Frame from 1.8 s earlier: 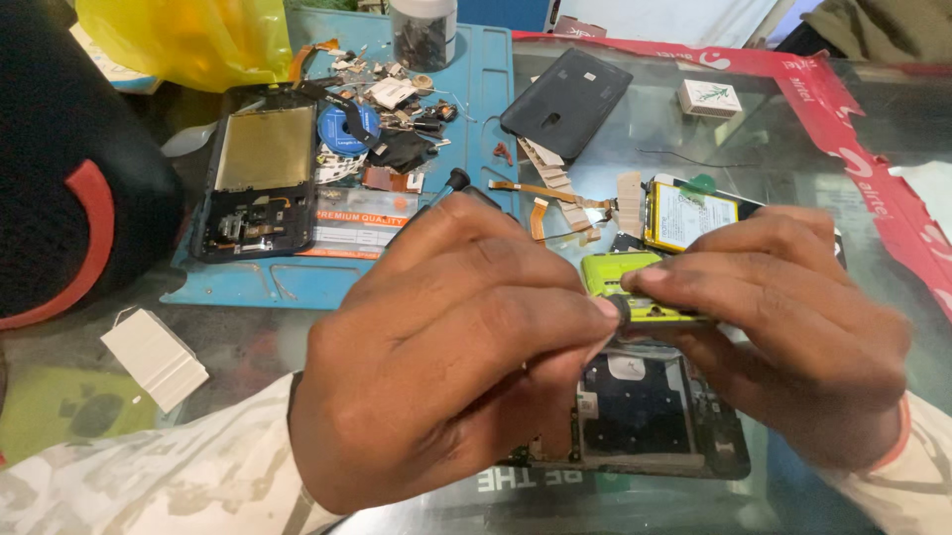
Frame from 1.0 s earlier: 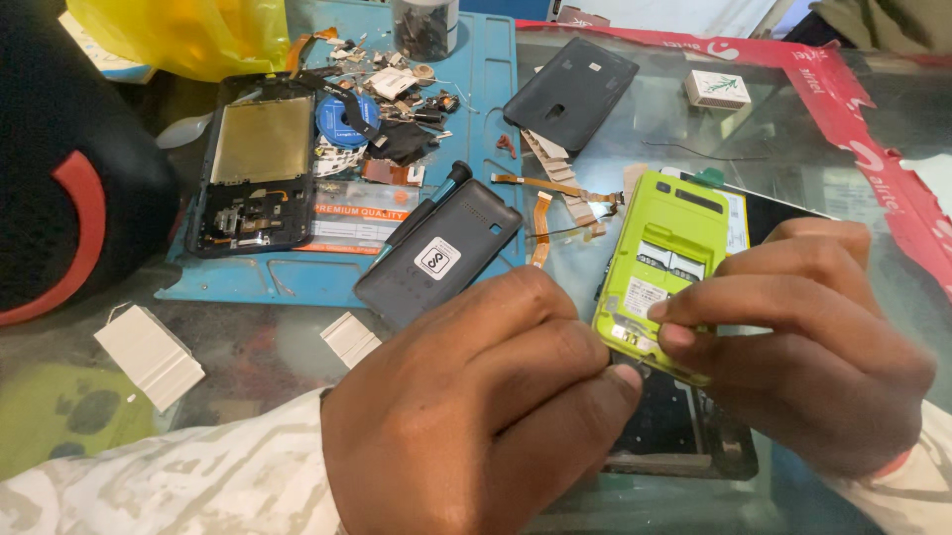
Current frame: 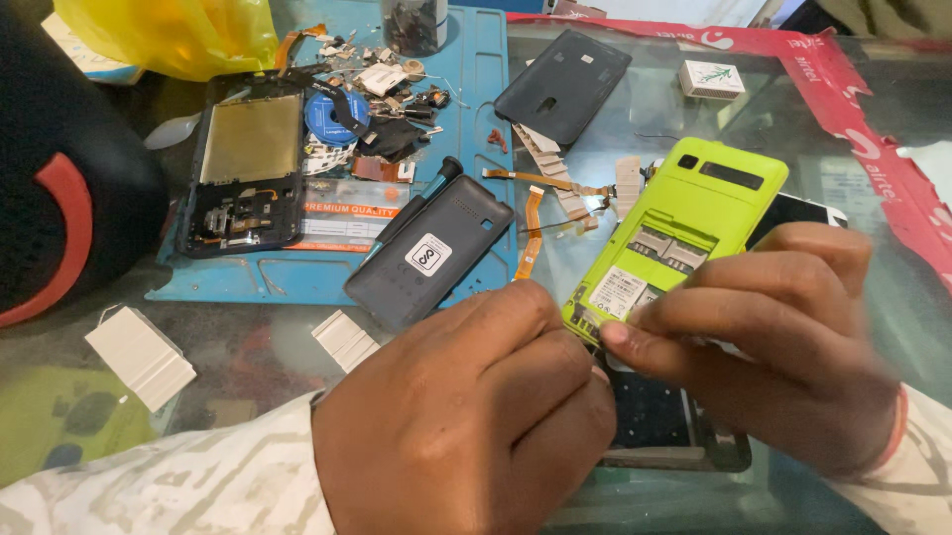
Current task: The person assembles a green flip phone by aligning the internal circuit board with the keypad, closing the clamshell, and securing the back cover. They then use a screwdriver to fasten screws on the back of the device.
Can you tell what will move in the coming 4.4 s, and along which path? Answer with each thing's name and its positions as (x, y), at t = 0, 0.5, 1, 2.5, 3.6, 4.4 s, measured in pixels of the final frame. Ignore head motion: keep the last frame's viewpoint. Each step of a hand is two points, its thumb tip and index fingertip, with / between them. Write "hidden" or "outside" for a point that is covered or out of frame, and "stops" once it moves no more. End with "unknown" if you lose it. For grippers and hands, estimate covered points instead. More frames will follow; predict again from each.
lime green phone body: (675, 247) (657, 266) (656, 266) (652, 271) stops
left hand: (569, 469)/(581, 390) (576, 454)/(588, 382) (570, 452)/(579, 398) (574, 402)/(568, 382) (579, 414)/(573, 389) (574, 409)/(562, 391)
right hand: (626, 348)/(622, 335) (647, 348)/(624, 322) (652, 367)/(617, 331) (647, 364)/(616, 329) stops

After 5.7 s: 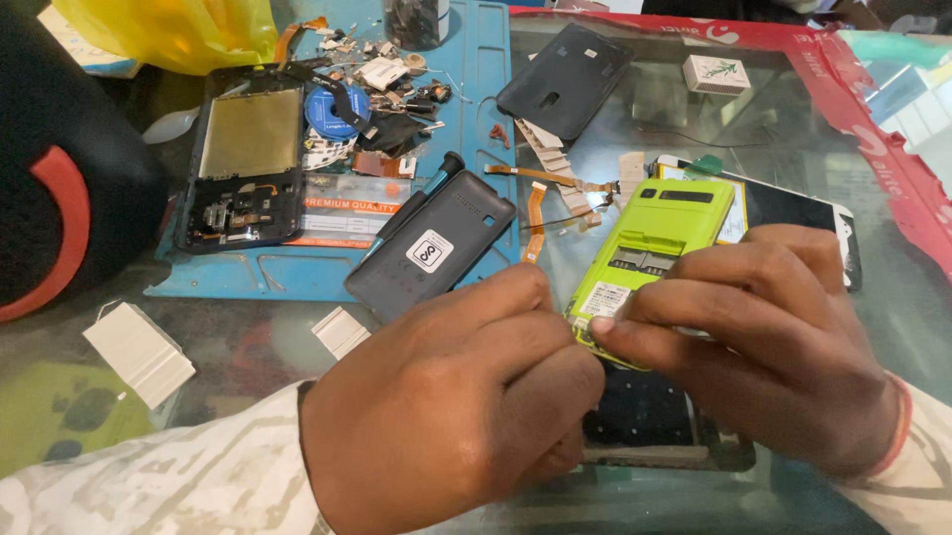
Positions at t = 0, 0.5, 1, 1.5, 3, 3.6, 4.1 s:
lime green phone body: (650, 267) (652, 268) (648, 271) (648, 272) (650, 272) (642, 282) (646, 286)
left hand: (567, 446)/(557, 403) (568, 419)/(561, 390) (568, 417)/(560, 393) (569, 401)/(565, 380) (550, 428)/(577, 369) (541, 410)/(583, 329) (529, 421)/(574, 361)
right hand: (652, 362)/(610, 322) (652, 360)/(617, 328) (650, 365)/(613, 328) (648, 364)/(614, 331) (654, 354)/(615, 324) (669, 350)/(617, 313) (659, 369)/(612, 324)

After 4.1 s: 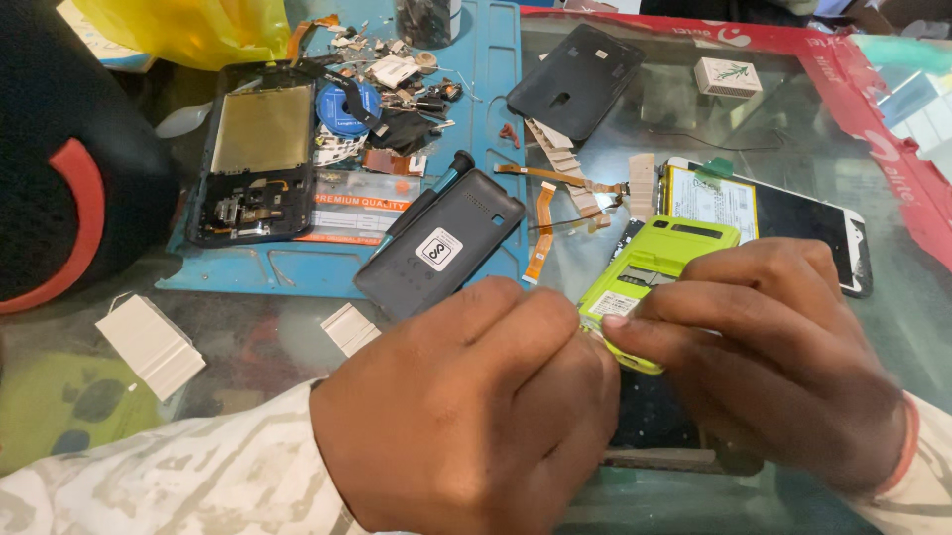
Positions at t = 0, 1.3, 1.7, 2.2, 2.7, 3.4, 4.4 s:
lime green phone body: (654, 287) (642, 284) (638, 290) (631, 290) (633, 280) (643, 290) (657, 283)
small dark pry tool: hidden (571, 292) (612, 335) (656, 354) hidden hidden hidden
left hand: (537, 422)/(584, 362) (585, 330)/(592, 279) (623, 381)/(615, 316) (630, 393)/(644, 344) (592, 434)/(635, 380) (644, 433)/(640, 373) (575, 392)/(622, 358)
right hand: (665, 370)/(620, 325) (674, 336)/(691, 304) (666, 343)/(692, 310) (658, 338)/(690, 304) (666, 345)/(688, 314) (664, 362)/(673, 318) (666, 346)/(664, 325)

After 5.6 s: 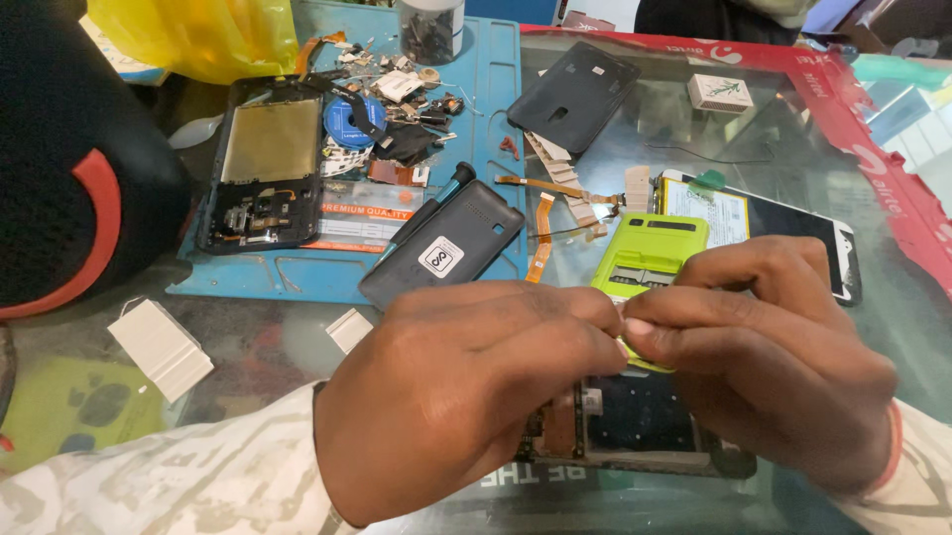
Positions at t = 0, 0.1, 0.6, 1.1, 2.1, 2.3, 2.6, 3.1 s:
left hand: (542, 393)/(583, 355) (606, 398)/(642, 346) (541, 414)/(569, 361) (570, 402)/(591, 353) (559, 390)/(601, 351) (559, 393)/(602, 354) (555, 398)/(603, 345) (550, 386)/(602, 340)

